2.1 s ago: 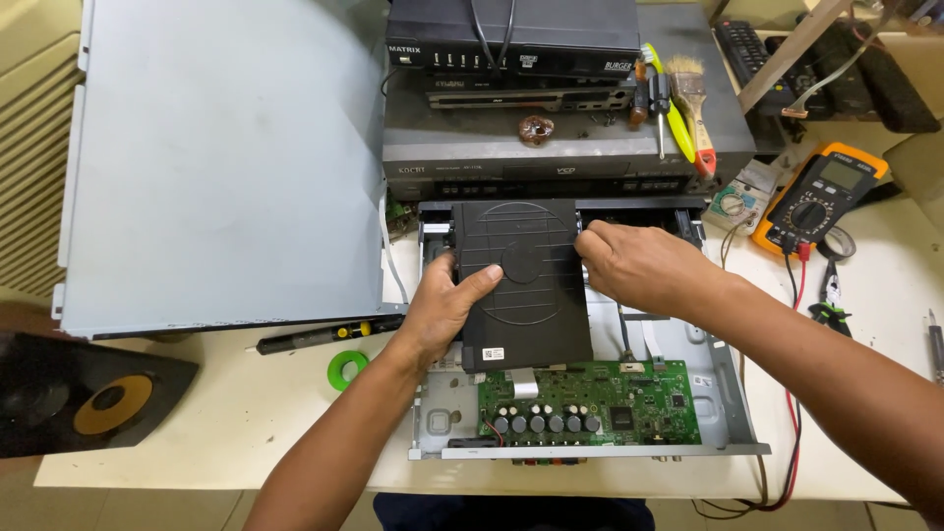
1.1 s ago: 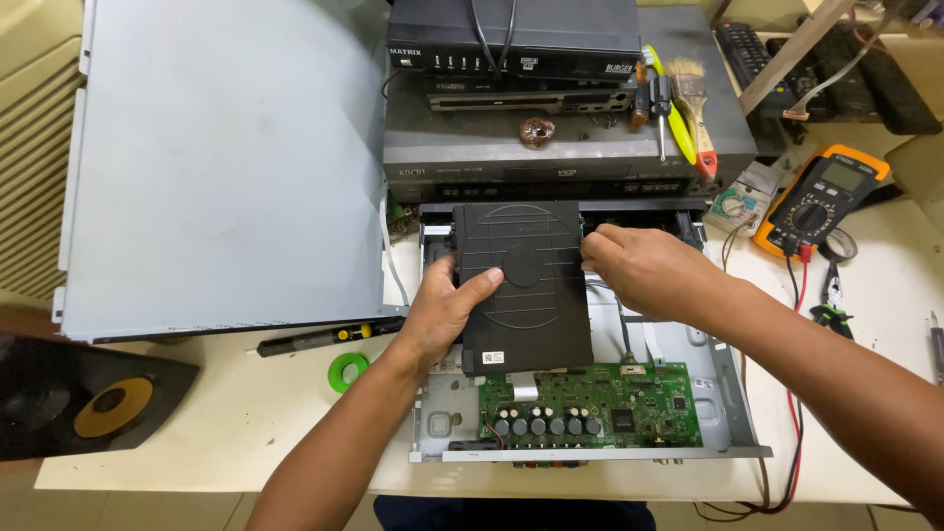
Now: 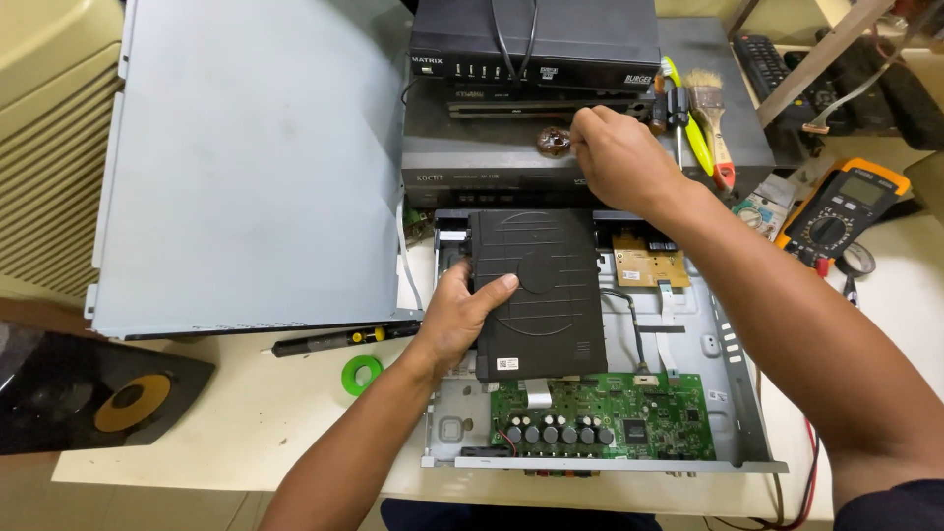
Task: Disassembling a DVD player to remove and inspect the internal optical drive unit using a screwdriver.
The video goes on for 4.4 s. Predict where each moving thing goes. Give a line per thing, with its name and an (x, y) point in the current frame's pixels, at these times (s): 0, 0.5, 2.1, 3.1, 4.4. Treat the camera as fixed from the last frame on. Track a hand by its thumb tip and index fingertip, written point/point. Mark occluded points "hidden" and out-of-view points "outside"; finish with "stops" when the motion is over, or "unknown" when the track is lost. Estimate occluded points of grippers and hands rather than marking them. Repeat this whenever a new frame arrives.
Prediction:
right hand: (580, 148)/(584, 145) (569, 149)/(573, 147) outside/(640, 526) (519, 201)/(509, 196) (522, 207)/(514, 200)

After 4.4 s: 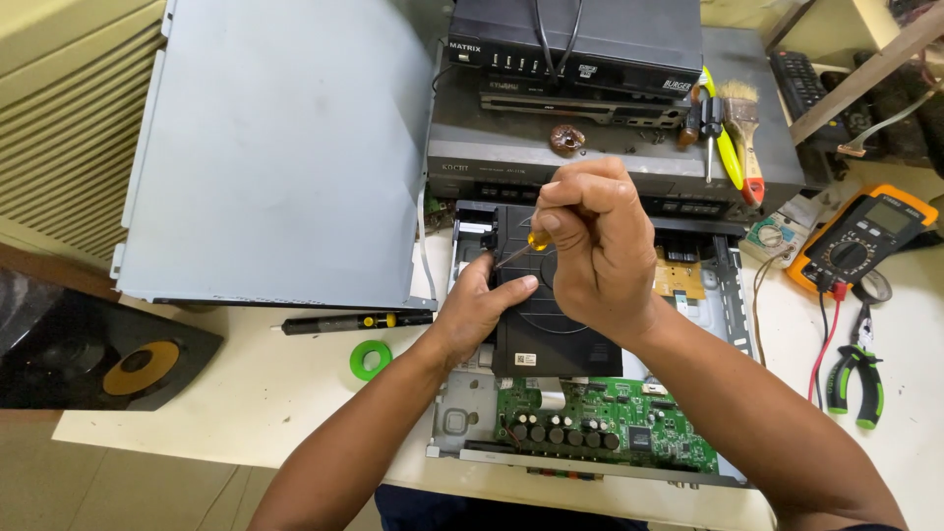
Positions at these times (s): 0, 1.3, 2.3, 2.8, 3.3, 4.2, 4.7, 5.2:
amber-handled screwdriver: (534, 242) hidden hidden hidden (511, 254) (523, 247) stops
right hand: (560, 204)/(553, 196) (532, 252)/(521, 255) (498, 252)/(525, 226) (527, 252)/(521, 234) (565, 250)/(533, 252) (541, 247)/(532, 233) (529, 249)/(538, 229) (534, 235)/(532, 246)

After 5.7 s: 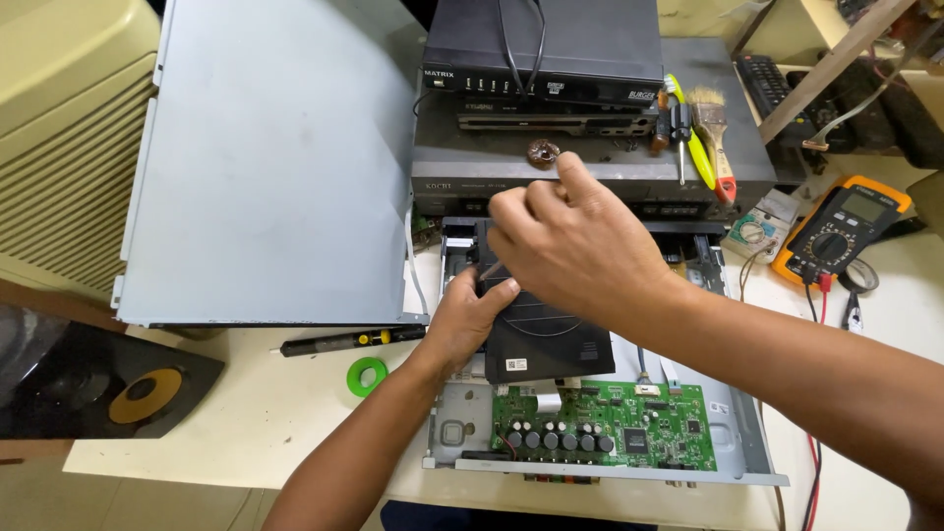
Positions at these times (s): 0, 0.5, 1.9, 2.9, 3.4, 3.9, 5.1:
amber-handled screwdriver: (497, 265) (479, 306) (531, 245) (523, 249) (513, 252) (499, 261) (497, 252)
left hand: (518, 280)/(513, 276) (543, 303)/(522, 290) (516, 286)/(516, 271) stops
right hand: (523, 222)/(524, 223) (488, 286)/(488, 281) (553, 231)/(566, 189) (536, 240)/(549, 198) (519, 245)/(521, 202) (516, 260)/(514, 254) (504, 264)/(506, 240)

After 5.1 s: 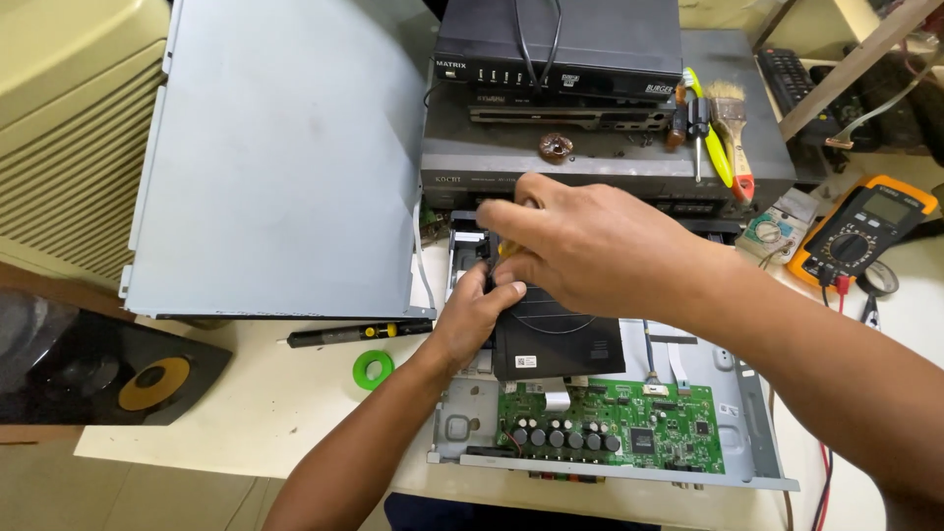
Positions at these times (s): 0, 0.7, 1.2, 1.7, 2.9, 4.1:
amber-handled screwdriver: (506, 249) (499, 257) (625, 255) (608, 255) hidden (639, 285)
left hand: (521, 284)/(511, 279) (522, 282)/(522, 268) (540, 302)/(529, 276) (542, 299)/(530, 271) (529, 289)/(523, 267) (486, 260)/(496, 254)
right hand: (513, 261)/(516, 237) (502, 241)/(496, 236) (499, 276)/(501, 273) (490, 274)/(491, 272) (530, 228)/(487, 210) (607, 291)/(602, 295)

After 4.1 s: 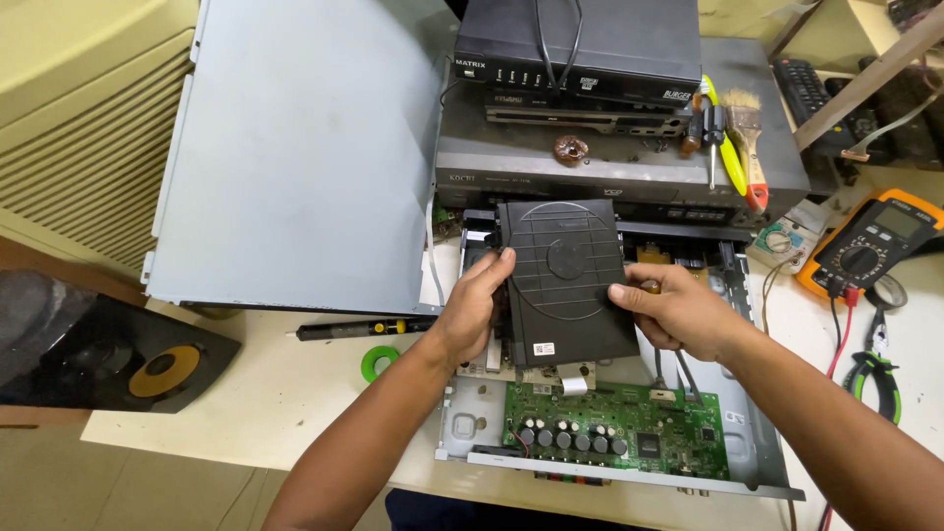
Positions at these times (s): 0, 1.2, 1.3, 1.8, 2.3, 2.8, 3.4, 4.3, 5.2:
black optical drive unit: (568, 282) (736, 256) (735, 262) (716, 265) (704, 263) (624, 259) (599, 260) (592, 257) (578, 238)
amber-handled screwdriver: (649, 288) (794, 406) (796, 407) (796, 393) (788, 378) (726, 288) (763, 299) hidden hidden
left hand: (495, 258)/(504, 253) (546, 166)/(571, 151) (573, 154)/(575, 157) (603, 150)/(609, 158) (601, 146)/(608, 137) (585, 283)/(573, 229) (573, 275)/(529, 224) (555, 253)/(555, 227) (529, 239)/(539, 214)
right hand: (617, 293)/(612, 297) (791, 296)/(814, 315) (791, 301)/(826, 321) (769, 301)/(764, 302) (750, 294)/(769, 310) (687, 279)/(688, 271) (821, 268)/(831, 261) (649, 357)/(658, 309) (685, 308)/(674, 300)

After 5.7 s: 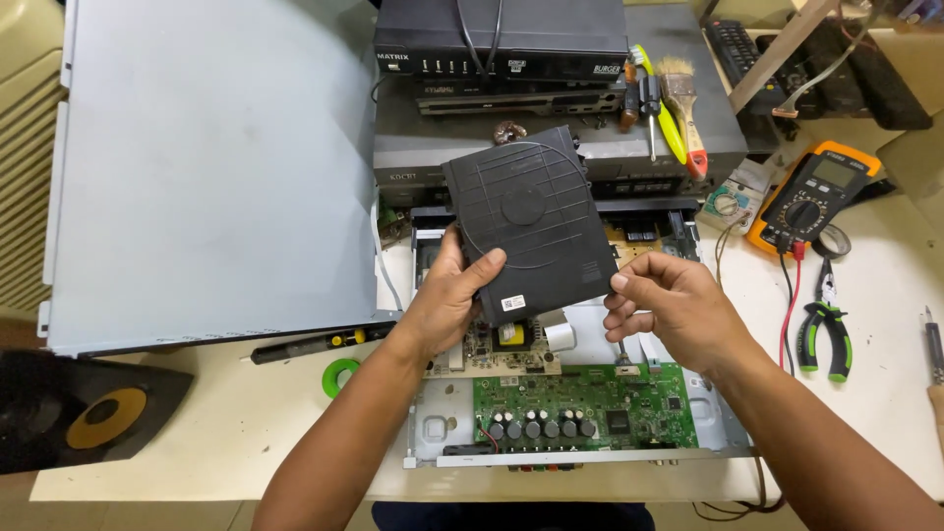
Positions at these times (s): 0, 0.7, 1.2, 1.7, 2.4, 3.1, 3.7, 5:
black optical drive unit: (529, 226) (536, 219) (583, 218) (586, 216) (592, 211) (595, 209) (550, 261) (530, 268)
left hand: (491, 253)/(480, 223) (507, 247)/(488, 217) (516, 235)/(506, 214) (531, 279)/(520, 256) (512, 273)/(507, 253) (506, 256)/(498, 249) (509, 335)/(477, 301) (494, 343)/(460, 303)
right hand: (612, 280)/(611, 291) (612, 280)/(622, 286) (644, 258)/(635, 246) (643, 259)/(638, 247) (648, 255)/(643, 244) (647, 253)/(648, 242) (598, 303)/(592, 284) (583, 327)/(607, 339)

